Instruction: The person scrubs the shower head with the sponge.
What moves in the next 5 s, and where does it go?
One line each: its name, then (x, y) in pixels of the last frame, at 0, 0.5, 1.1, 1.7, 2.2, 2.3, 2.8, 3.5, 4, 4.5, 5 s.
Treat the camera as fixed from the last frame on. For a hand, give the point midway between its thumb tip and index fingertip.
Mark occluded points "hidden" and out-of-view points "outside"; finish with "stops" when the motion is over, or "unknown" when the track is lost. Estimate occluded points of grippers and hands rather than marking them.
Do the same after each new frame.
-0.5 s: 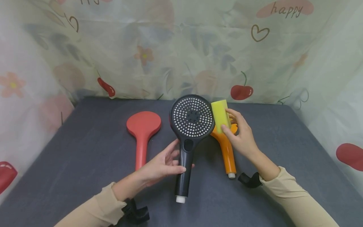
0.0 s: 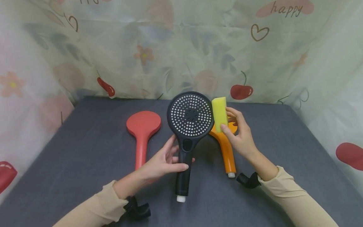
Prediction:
black shower head: (189, 132) (186, 135) (184, 138) (182, 134) (179, 128) (179, 127) (179, 125) (180, 126) (180, 126) (178, 125) (175, 123)
yellow sponge: (220, 114) (217, 118) (215, 118) (207, 121) (195, 134) (192, 141) (185, 163) (186, 160) (189, 157) (192, 158) (193, 154)
left hand: (184, 145) (181, 138) (174, 128) (171, 128) (170, 123) (170, 123) (168, 121) (169, 121) (168, 121) (166, 120) (164, 120)
right hand: (222, 117) (220, 121) (217, 121) (208, 126) (196, 142) (194, 148) (188, 169) (190, 166) (192, 165) (195, 166) (197, 160)

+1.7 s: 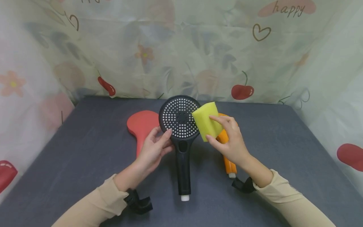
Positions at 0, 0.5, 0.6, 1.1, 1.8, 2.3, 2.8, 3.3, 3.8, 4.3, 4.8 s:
black shower head: (182, 134) (179, 128) (179, 127) (180, 125) (180, 126) (180, 126) (178, 125) (175, 123) stops
yellow sponge: (208, 121) (195, 135) (192, 142) (184, 163) (186, 160) (189, 158) (192, 159) (193, 155) (194, 162) (191, 151) (192, 157)
left hand: (171, 128) (170, 123) (170, 123) (168, 121) (169, 121) (168, 121) (166, 120) stops
right hand: (208, 127) (196, 142) (193, 148) (187, 169) (189, 167) (192, 165) (195, 166) (197, 161) (198, 166) (196, 155) (197, 161)

